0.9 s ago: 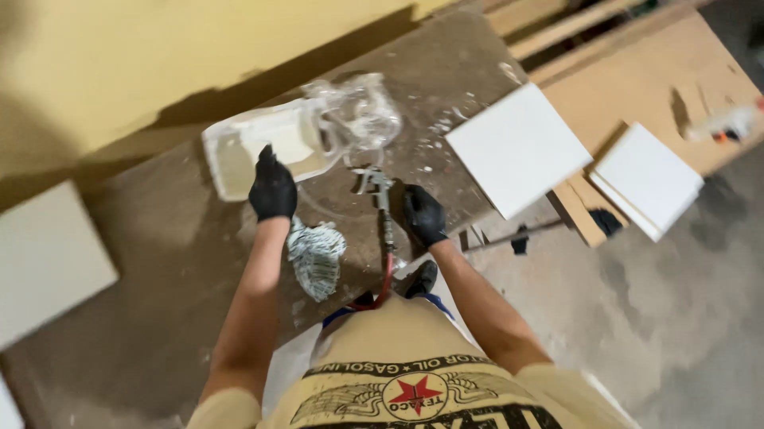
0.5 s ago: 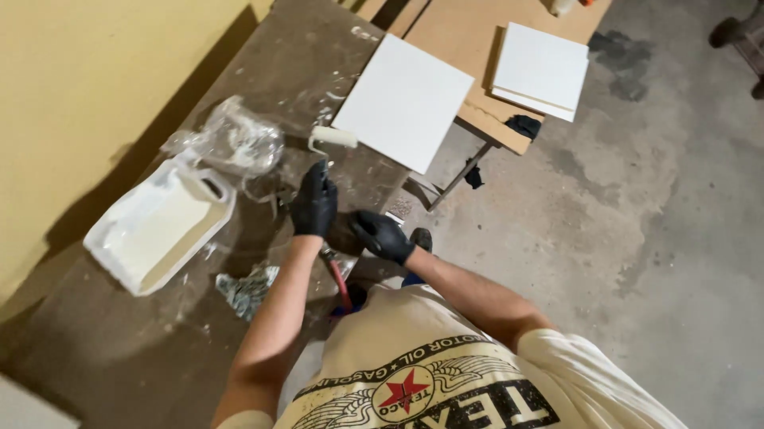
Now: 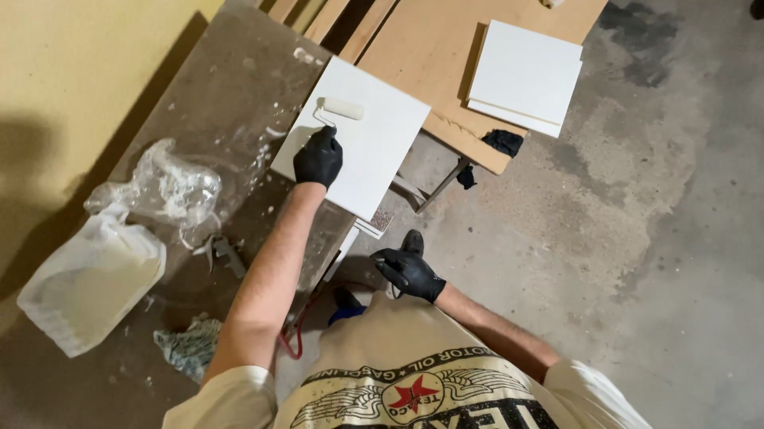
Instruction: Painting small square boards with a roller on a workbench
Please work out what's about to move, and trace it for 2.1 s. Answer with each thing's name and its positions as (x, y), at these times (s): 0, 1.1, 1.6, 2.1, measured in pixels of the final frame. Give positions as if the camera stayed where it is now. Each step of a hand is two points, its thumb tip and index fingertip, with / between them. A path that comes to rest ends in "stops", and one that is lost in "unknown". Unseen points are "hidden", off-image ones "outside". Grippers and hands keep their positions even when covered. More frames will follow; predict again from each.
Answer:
small white paint roller: (339, 113) (324, 177) (356, 138) (382, 110)
left hand: (333, 139)/(334, 129) (317, 201)/(319, 191) (348, 168)/(350, 163) (368, 132)/(370, 130)
right hand: (377, 261)/(371, 254) (404, 251)/(408, 251) (412, 245)/(414, 236) (420, 247)/(422, 239)

